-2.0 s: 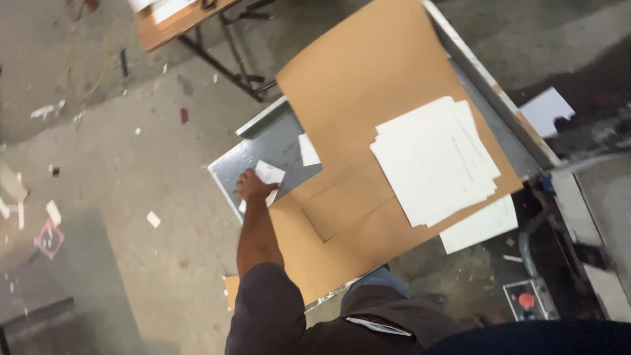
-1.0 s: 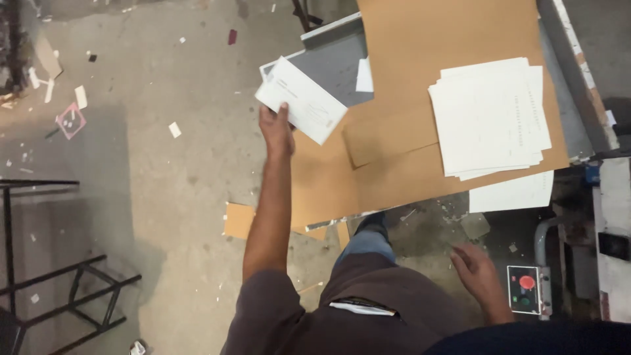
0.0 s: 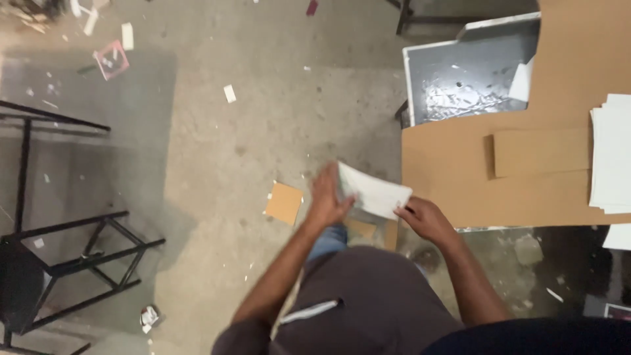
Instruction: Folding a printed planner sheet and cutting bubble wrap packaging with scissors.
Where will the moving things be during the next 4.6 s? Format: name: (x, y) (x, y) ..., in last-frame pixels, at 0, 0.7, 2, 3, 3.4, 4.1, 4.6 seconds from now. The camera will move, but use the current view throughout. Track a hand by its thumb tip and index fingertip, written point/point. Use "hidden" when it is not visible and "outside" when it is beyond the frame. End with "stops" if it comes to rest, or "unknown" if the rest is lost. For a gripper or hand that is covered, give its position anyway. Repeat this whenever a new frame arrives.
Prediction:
small white printed card: (373, 192) (328, 53) outside outside outside outside outside
left hand: (354, 198)/(332, 164) (321, 43)/(323, 41) outside outside outside outside outside
right hand: (398, 215)/(400, 212) (349, 56)/(354, 59) outside outside outside outside outside

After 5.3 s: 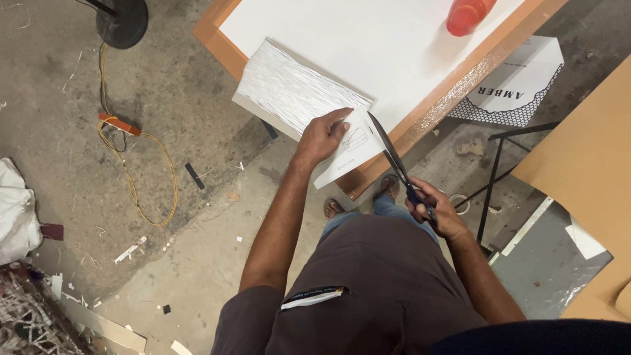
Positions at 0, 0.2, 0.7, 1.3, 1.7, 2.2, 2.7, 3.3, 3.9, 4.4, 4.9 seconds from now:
large black-handled scissors: (402, 173) (402, 172) (401, 170) (398, 168) (398, 168) (397, 169) (397, 169) (397, 163) (397, 159) (394, 154) (403, 153)
left hand: (349, 125)/(349, 110) (349, 125)/(350, 108) (348, 123)/(349, 108) (346, 121)/(346, 106) (345, 121)/(346, 107) (344, 122)/(345, 107) (346, 122)/(347, 109) (349, 114)/(350, 100) (350, 111)/(352, 98) (350, 104)/(353, 101) (380, 118)/(378, 109)
right hand: (419, 208)/(408, 177) (418, 207)/(408, 177) (415, 205)/(406, 176) (411, 202)/(405, 175) (406, 201)/(406, 175) (405, 202)/(404, 175) (404, 200)/(404, 174) (407, 194)/(407, 170) (405, 192)/(407, 169) (415, 195)/(413, 161) (418, 191)/(421, 155)

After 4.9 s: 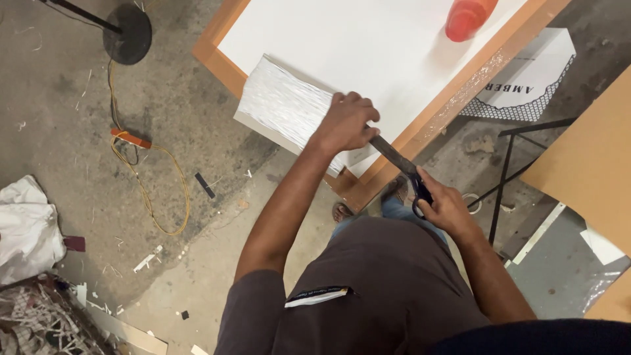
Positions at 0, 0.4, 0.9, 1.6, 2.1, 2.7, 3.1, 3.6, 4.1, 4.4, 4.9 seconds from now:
large black-handled scissors: (402, 165) (410, 157) (425, 146) (433, 139) (430, 131) (425, 120) (481, 198) (534, 291) (532, 256) stops
thin white paper strip: hidden hidden hidden hidden hidden (388, 153) (429, 185) (407, 248) (464, 309) outside outside
left hand: (375, 133)/(373, 123) (381, 119)/(382, 123) (398, 70)/(396, 77) (415, 76)/(413, 80) (398, 54)/(399, 55) (389, 144)/(390, 148) (428, 186)/(427, 187) (405, 249)/(403, 250) (467, 308)/(465, 308) outside outside
right hand: (419, 202)/(421, 166) (425, 194)/(429, 158) (446, 187)/(450, 152) (447, 174)/(453, 144) (446, 161)/(450, 133) (442, 155)/(446, 130) (477, 235)/(491, 219) (501, 310)/(526, 310) (524, 297)/(539, 289) outside outside

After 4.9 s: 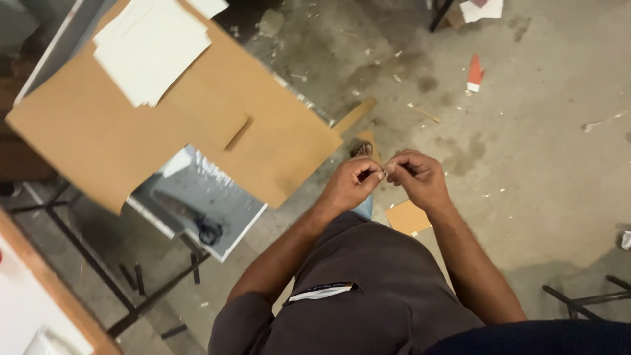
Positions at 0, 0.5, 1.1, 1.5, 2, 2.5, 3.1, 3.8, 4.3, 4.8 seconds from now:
thin white paper strip: (384, 172) outside outside outside outside outside outside outside outside outside
left hand: (382, 173)/(380, 174) (434, 34)/(425, 45) outside outside outside outside outside outside outside outside
right hand: (389, 168)/(388, 167) outside outside outside outside outside outside outside outside outside

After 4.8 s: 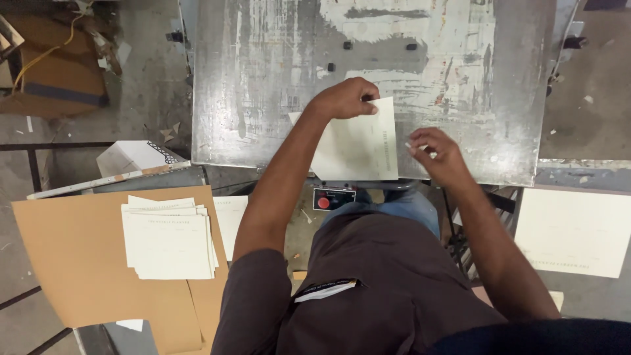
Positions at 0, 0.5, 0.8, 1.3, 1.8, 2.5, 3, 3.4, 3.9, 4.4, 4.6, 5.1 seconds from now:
thin white paper strip: (416, 147) (412, 125) (412, 122) (414, 122) (415, 125) (419, 126) (420, 128) (420, 128) (432, 126) (425, 125) (422, 125) (417, 127)
printed weekly planner sheet: (355, 141) (364, 144) (369, 146) (370, 147) (371, 149) (376, 149) stops
left hand: (374, 113)/(371, 108) (385, 117)/(385, 114) (388, 123)/(390, 121) (391, 126)/(395, 124) (393, 128)/(397, 128) (399, 131)/(405, 129) (398, 131)/(406, 129) (404, 133)/(389, 127) (403, 131)/(403, 129) (402, 132)/(403, 130) (402, 131)/(400, 131) (402, 131)/(391, 130)
right hand: (409, 152)/(409, 148) (414, 127)/(414, 124) (412, 125)/(413, 122) (413, 127)/(414, 125) (414, 128)/(416, 127) (416, 130)/(419, 128) (417, 130)/(420, 128) (419, 132)/(420, 128) (425, 132)/(423, 127) (429, 131)/(428, 119) (428, 132)/(427, 122) (421, 132)/(420, 127)

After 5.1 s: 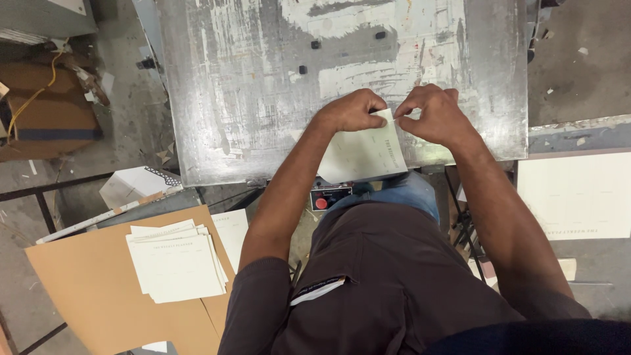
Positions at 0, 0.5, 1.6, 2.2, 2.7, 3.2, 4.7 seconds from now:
printed weekly planner sheet: (362, 148) (361, 148) (359, 148) (362, 147) (367, 87) (344, 132) (345, 137)
left hand: (382, 125)/(371, 125) (381, 126)/(371, 125) (383, 126)/(372, 127) (382, 118)/(374, 124) (295, 106)/(298, 102) (299, 187)/(300, 184) (365, 187)/(370, 185)
right hand: (400, 123)/(399, 118) (399, 123)/(397, 120) (399, 120)/(398, 117) (401, 117)/(399, 115) (425, 128)/(426, 127) (396, 181)/(395, 180) (381, 186)/(381, 184)

